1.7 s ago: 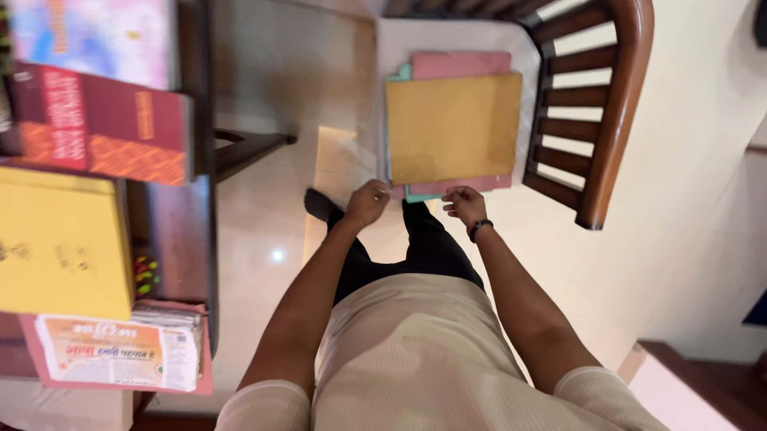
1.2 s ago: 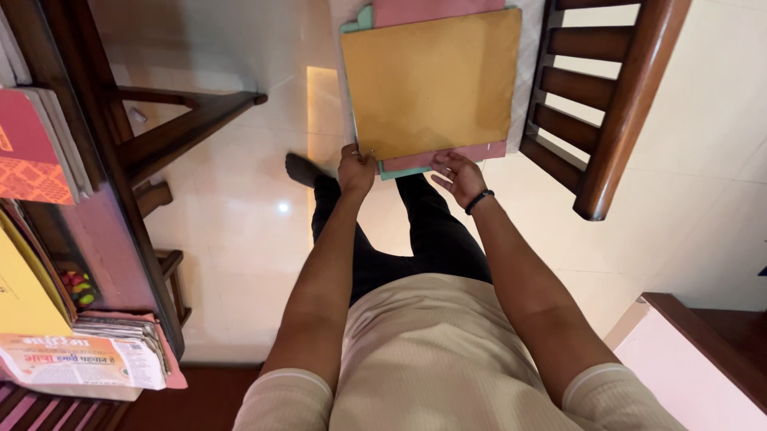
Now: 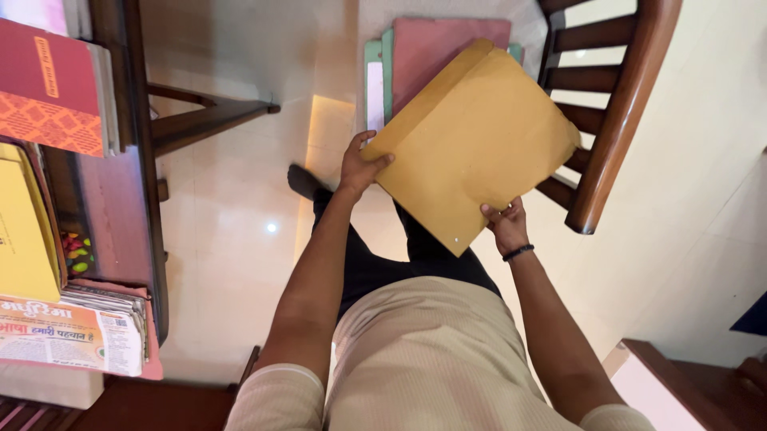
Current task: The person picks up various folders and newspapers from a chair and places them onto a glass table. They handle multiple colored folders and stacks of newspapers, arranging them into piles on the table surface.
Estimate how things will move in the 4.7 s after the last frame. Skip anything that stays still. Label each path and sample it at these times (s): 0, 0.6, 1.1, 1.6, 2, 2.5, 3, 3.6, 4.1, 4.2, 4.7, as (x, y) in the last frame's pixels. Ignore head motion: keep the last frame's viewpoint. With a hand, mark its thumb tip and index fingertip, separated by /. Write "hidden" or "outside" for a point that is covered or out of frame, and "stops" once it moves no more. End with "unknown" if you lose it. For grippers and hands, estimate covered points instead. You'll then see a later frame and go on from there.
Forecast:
mustard yellow folder: (471, 146) (462, 133) (158, 152) outside outside outside outside outside stops
pink folder with green backing: (431, 50) (431, 50) (431, 50) (431, 50) (431, 50) (431, 50) (431, 50) (431, 50) (431, 50) (431, 50) (449, 124)
left hand: (392, 157)/(374, 134) (319, 213)/(300, 184) (71, 297)/(58, 273) outside outside outside outside (38, 269)/(25, 254) (342, 187)/(343, 173) (373, 179)/(373, 168) (408, 184)/(394, 166)
right hand: (484, 206)/(496, 192) (470, 227)/(487, 201) (238, 263)/(239, 208) outside outside outside outside (215, 169)/(213, 163) (440, 198)/(437, 191) (461, 187)/(459, 181) (490, 179)/(493, 168)

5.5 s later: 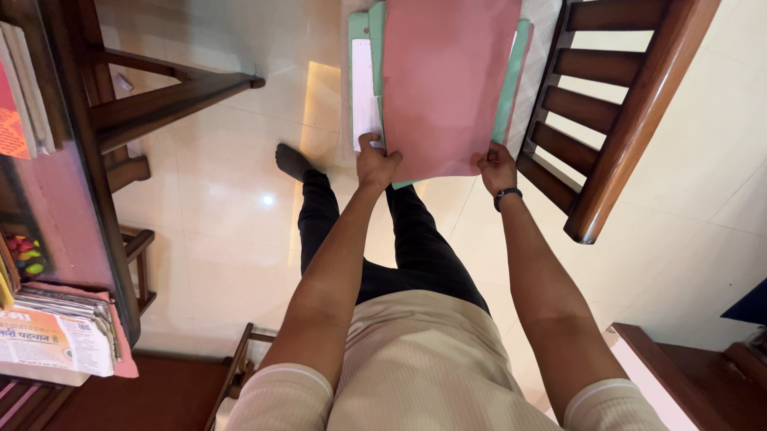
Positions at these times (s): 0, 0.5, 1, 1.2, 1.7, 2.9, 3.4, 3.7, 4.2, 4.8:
pink folder with green backing: (446, 86) (457, 100) (405, 141) (334, 178) outside outside outside outside outside outside
left hand: (396, 157)/(376, 140) (400, 164)/(396, 140) (318, 218)/(297, 172) (224, 257)/(189, 197) outside outside outside outside outside outside
right hand: (479, 160)/(488, 145) (494, 154)/(503, 143) (464, 174)/(467, 129) (392, 216)/(386, 170) outside outside outside outside outside (6, 222)/outside

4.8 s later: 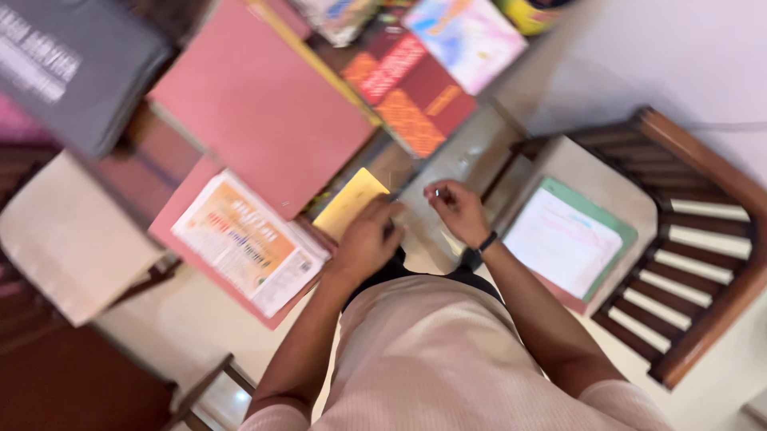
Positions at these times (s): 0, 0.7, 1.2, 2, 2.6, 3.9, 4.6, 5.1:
green folder with handwritten pages: (567, 239) (567, 239) (558, 234) (585, 225) (600, 235) (545, 239) (425, 248) (370, 232)
left hand: (405, 228)/(401, 207) (489, 260)/(484, 245) (485, 257)/(477, 251) (521, 235)/(511, 230) (524, 258)/(516, 249) (442, 263)/(430, 239) (374, 277)/(357, 237) (336, 263)/(315, 234)
right hand: (431, 197)/(429, 192) (555, 291)/(550, 290) (536, 301)/(533, 299) (563, 261)/(557, 262) (578, 279)/(577, 275) (551, 266)/(548, 253) (467, 250)/(463, 224) (417, 220)/(413, 203)

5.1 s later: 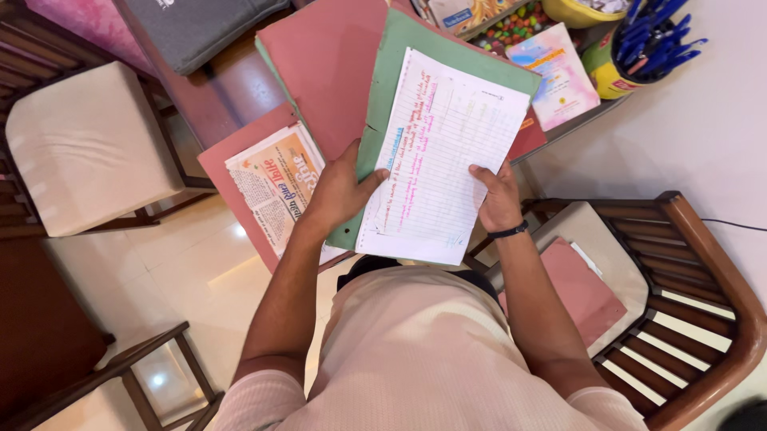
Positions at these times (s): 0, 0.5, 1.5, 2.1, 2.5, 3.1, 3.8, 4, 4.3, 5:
green folder with handwritten pages: (437, 144) (371, 123) (356, 70) (371, 119) stops
worn pink folder cover: (575, 293) (575, 293) (575, 293) (575, 293) (575, 293) (575, 293) (578, 284) (589, 279) (608, 270) outside
left hand: (387, 172)/(370, 141) (343, 157)/(332, 142) (333, 131)/(302, 104) (309, 132)/(291, 115) (443, 168)/(444, 152) (544, 284)/(544, 279) (502, 290)/(491, 279) (510, 284)/(502, 274) (518, 277)/(517, 274) (563, 259)/(555, 254)
right hand: (472, 167)/(472, 150) (439, 141)/(444, 127) (426, 83)/(434, 56) (441, 106)/(454, 80) (499, 168)/(508, 151) (597, 307)/(594, 302) (559, 349)/(554, 348) (572, 337)/(569, 337) (585, 319)/(582, 318) (666, 331)/(673, 323)

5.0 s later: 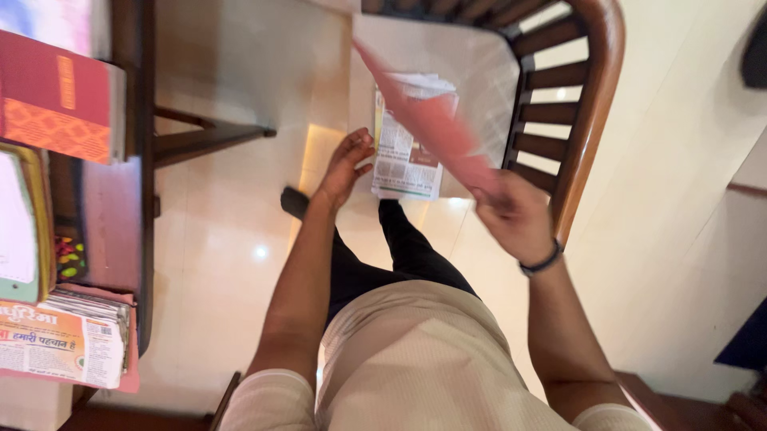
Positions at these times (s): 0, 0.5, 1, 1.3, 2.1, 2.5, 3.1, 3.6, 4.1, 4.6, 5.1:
worn pink folder cover: (431, 126) (379, 256) (80, 379) outside outside outside outside outside (167, 215) stops
left hand: (367, 139)/(369, 129) (340, 201)/(334, 161) (140, 324)/(60, 265) (18, 361)/outside outside outside outside outside outside (342, 222)/(344, 204) (435, 188)/(433, 176)
right hand: (477, 195)/(482, 178) (499, 185)/(519, 154) (301, 211)/(278, 158) (139, 242)/(91, 188) outside outside outside outside (89, 168)/(82, 161) (400, 210)/(397, 201) (493, 183)/(493, 180)

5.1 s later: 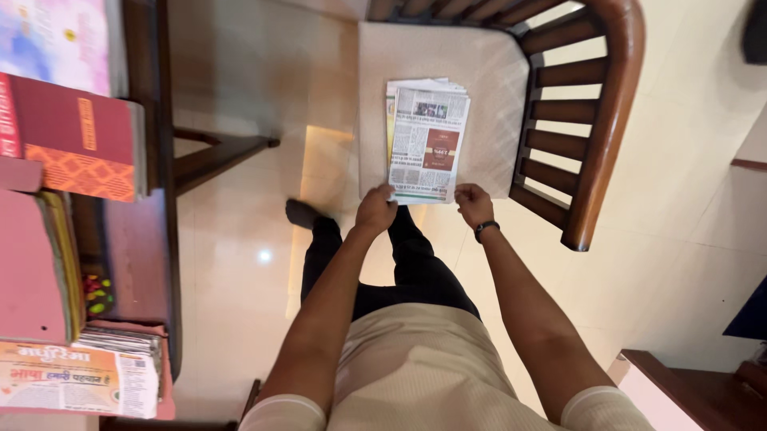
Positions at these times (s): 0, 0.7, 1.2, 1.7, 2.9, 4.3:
folded newspaper with red advert: (427, 144) (431, 147) (430, 153) (436, 156) outside outside
left hand: (394, 203)/(392, 189) (406, 189)/(393, 174) (406, 197)/(403, 183) (400, 189)/(388, 177) (68, 360)/(52, 353) (41, 363)/(22, 366)
right hand: (457, 194)/(457, 190) (453, 191)/(457, 183) (454, 193)/(464, 183) (459, 196)/(459, 187) (108, 301)/(96, 285) (107, 287)/(91, 267)

